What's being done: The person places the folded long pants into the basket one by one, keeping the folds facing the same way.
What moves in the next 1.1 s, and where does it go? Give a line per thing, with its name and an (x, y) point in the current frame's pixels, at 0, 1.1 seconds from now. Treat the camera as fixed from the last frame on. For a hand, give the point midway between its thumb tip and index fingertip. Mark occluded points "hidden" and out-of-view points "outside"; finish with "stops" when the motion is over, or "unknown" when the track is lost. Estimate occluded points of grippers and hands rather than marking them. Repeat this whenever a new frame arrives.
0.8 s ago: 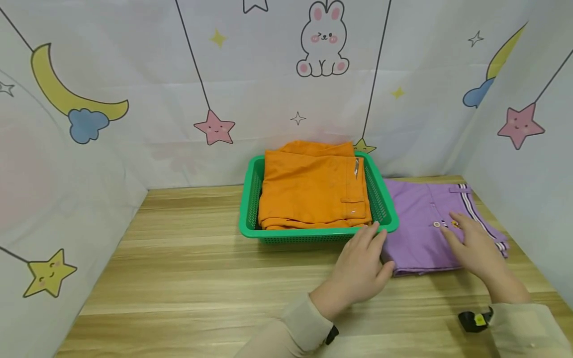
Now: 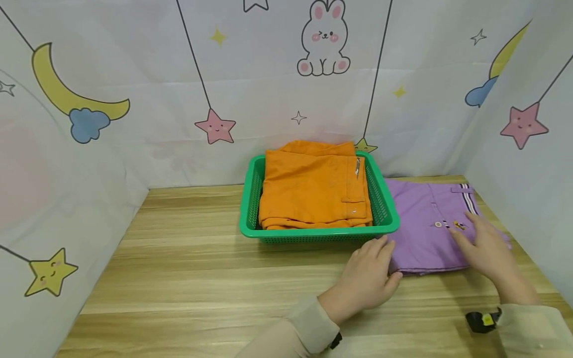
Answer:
right hand: (450, 217) (466, 223)

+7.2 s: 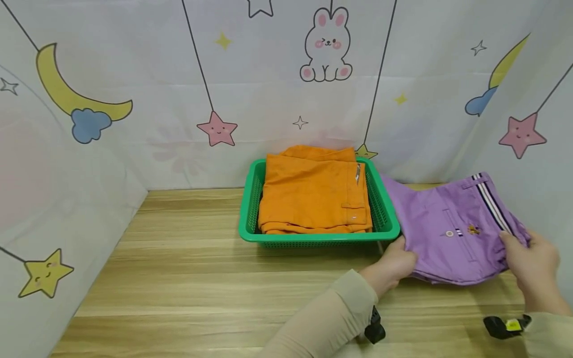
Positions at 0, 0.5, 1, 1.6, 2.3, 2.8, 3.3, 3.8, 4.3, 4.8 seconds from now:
folded purple pants: (452, 229) (455, 230) (458, 229) (461, 228) (464, 227) (466, 226) stops
right hand: (497, 231) (502, 233) (507, 233) (513, 233) (513, 234) (518, 231) stops

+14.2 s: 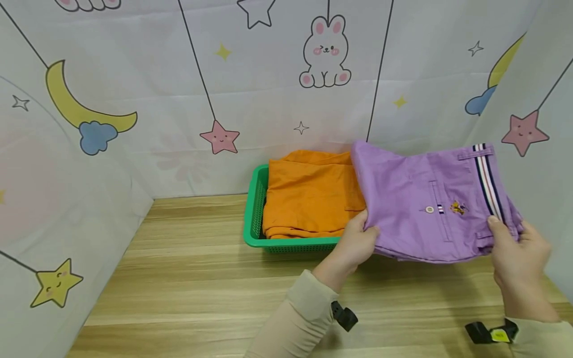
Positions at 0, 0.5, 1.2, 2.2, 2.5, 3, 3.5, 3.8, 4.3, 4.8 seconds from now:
folded purple pants: (432, 204) (429, 204) (423, 203) (417, 201) (415, 200) (410, 199) (404, 197) (401, 197) (395, 196) (390, 195)
left hand: (374, 215) (373, 216) (368, 216) (362, 215) (360, 214) (356, 213) (350, 212) (347, 211) (341, 209) (336, 209)
right hand: (483, 210) (481, 209) (473, 210) (467, 207) (465, 206) (460, 205) (454, 202) (450, 200) (444, 199) (438, 198)

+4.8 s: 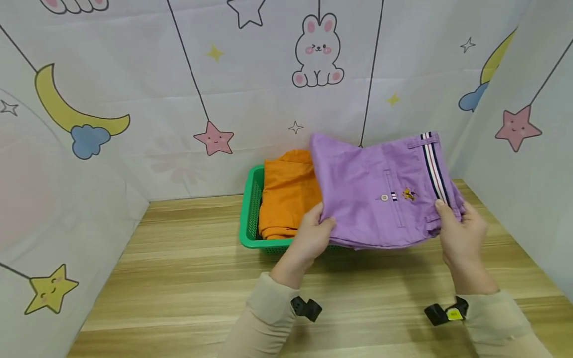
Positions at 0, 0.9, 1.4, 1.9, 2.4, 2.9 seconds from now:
folded purple pants: (384, 193) (372, 191) (365, 190) (359, 190) (352, 188) hidden
left hand: (331, 208) (320, 205) (313, 204) (307, 204) (300, 203) unknown
right hand: (432, 195) (420, 191) (413, 190) (405, 190) (398, 189) unknown

